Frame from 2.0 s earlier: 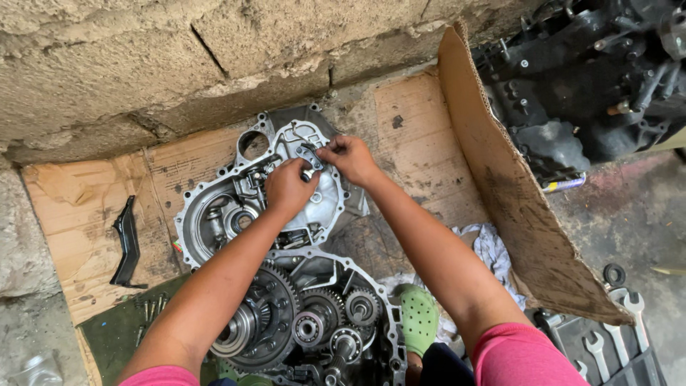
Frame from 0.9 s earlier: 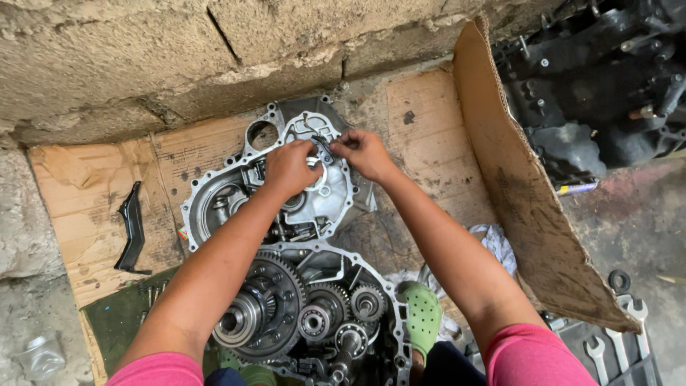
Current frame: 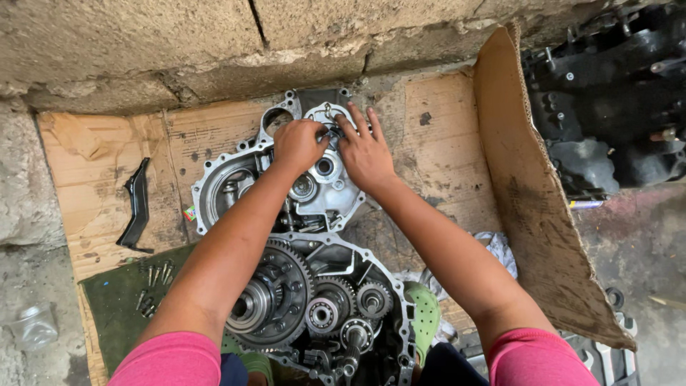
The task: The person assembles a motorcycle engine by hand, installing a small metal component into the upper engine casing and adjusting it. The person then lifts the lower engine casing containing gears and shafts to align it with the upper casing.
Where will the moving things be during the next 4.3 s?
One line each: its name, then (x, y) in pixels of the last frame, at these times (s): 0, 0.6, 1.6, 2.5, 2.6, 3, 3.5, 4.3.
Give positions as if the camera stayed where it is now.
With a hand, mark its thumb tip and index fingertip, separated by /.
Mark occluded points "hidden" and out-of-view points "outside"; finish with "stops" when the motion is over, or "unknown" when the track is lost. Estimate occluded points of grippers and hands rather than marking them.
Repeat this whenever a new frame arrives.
small dark metal bracket: (331, 131) (334, 133) (335, 154) stops
left hand: (328, 138)/(325, 133) (330, 139)/(324, 135) (307, 180)/(312, 164) (303, 187)/(310, 164) (303, 187)/(312, 164) (304, 187)/(313, 163) (311, 196)/(320, 167) (315, 199)/(321, 168)
right hand: (342, 148)/(347, 145) (347, 151)/(347, 148) (348, 169)/(348, 157) (343, 171)/(344, 159) (344, 170)/(345, 159) stops

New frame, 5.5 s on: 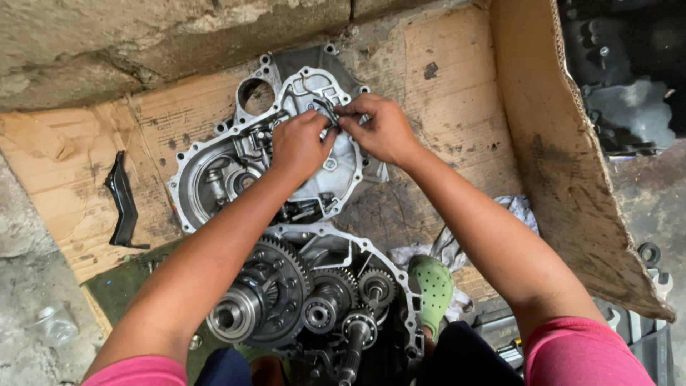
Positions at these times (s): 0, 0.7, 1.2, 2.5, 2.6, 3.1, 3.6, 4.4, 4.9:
left hand: (336, 133)/(324, 130) (333, 131)/(325, 122) (332, 128)/(320, 122) (330, 127)/(325, 119) (331, 127)/(321, 119) (333, 127)/(323, 122) (333, 127)/(325, 119) (313, 106)/(303, 104) (311, 106)/(303, 100)

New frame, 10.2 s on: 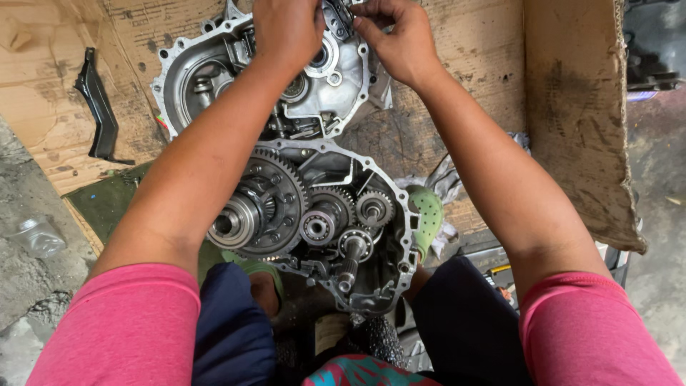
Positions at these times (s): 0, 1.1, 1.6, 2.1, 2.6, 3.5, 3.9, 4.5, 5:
left hand: (322, 11)/(317, 5) (326, 41)/(322, 34) (335, 38)/(330, 28) (343, 41)/(335, 31) (341, 41)/(332, 30) (342, 38)/(335, 30) (345, 40)/(336, 31) (337, 42)/(332, 29) (333, 37)/(334, 27)

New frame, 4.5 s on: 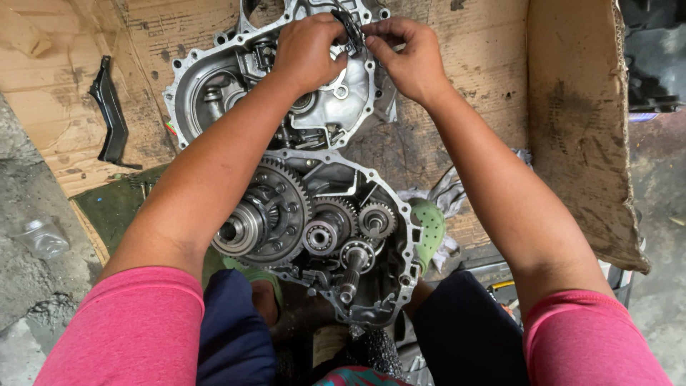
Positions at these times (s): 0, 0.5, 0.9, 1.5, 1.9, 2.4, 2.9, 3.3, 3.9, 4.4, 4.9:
small dark metal bracket: (350, 31) (351, 29) (348, 30) (294, 24) stops
left hand: (345, 57)/(341, 44) (341, 52)/(342, 43) (346, 53)/(340, 46) outside (185, 45)/outside (79, 83)/(76, 69) (110, 99)/(111, 85) (135, 144)/(133, 135) (165, 142)/(149, 131) (151, 129)/(143, 120) (138, 109)/(131, 105)
right hand: (369, 43)/(367, 32) (368, 42)/(366, 32) (368, 41)/(366, 31) (515, 46)/(515, 20) (565, 111)/(580, 68) (410, 127)/(410, 105) (469, 138)/(466, 125) (436, 164)/(431, 151) (410, 167)/(425, 140) (427, 158)/(428, 136) (406, 185)/(428, 152)

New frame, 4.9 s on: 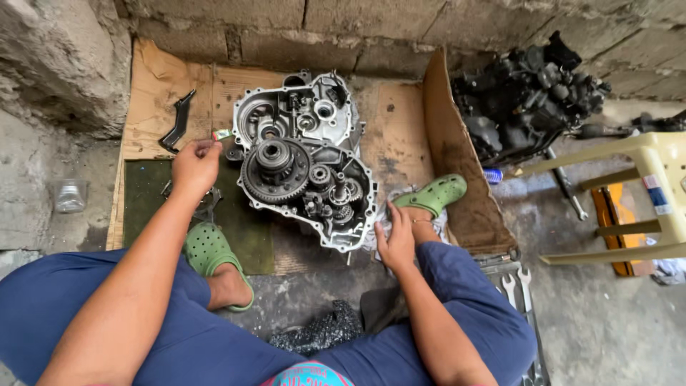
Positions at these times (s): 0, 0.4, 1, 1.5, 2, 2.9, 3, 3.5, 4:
engine casing with gears and shafts: (311, 189) (311, 189) (311, 189) (307, 194) (300, 213) (301, 207) (304, 203) (313, 196) (314, 201)
left hand: (221, 136)/(213, 136) (222, 137)/(218, 140) (235, 137)/(227, 146) (223, 172)/(231, 187) (214, 196)/(236, 203) (209, 193)/(242, 189) (211, 189)/(245, 183) (237, 187)/(267, 175) (241, 226)/(261, 202)
right hand: (375, 222)/(389, 198) (362, 249)/(366, 206) (353, 253)/(358, 220) (356, 269)/(356, 232) (352, 281)/(351, 243) (359, 247)/(359, 228) (365, 242)/(369, 229) (361, 230)/(364, 240) (373, 217)/(381, 235)

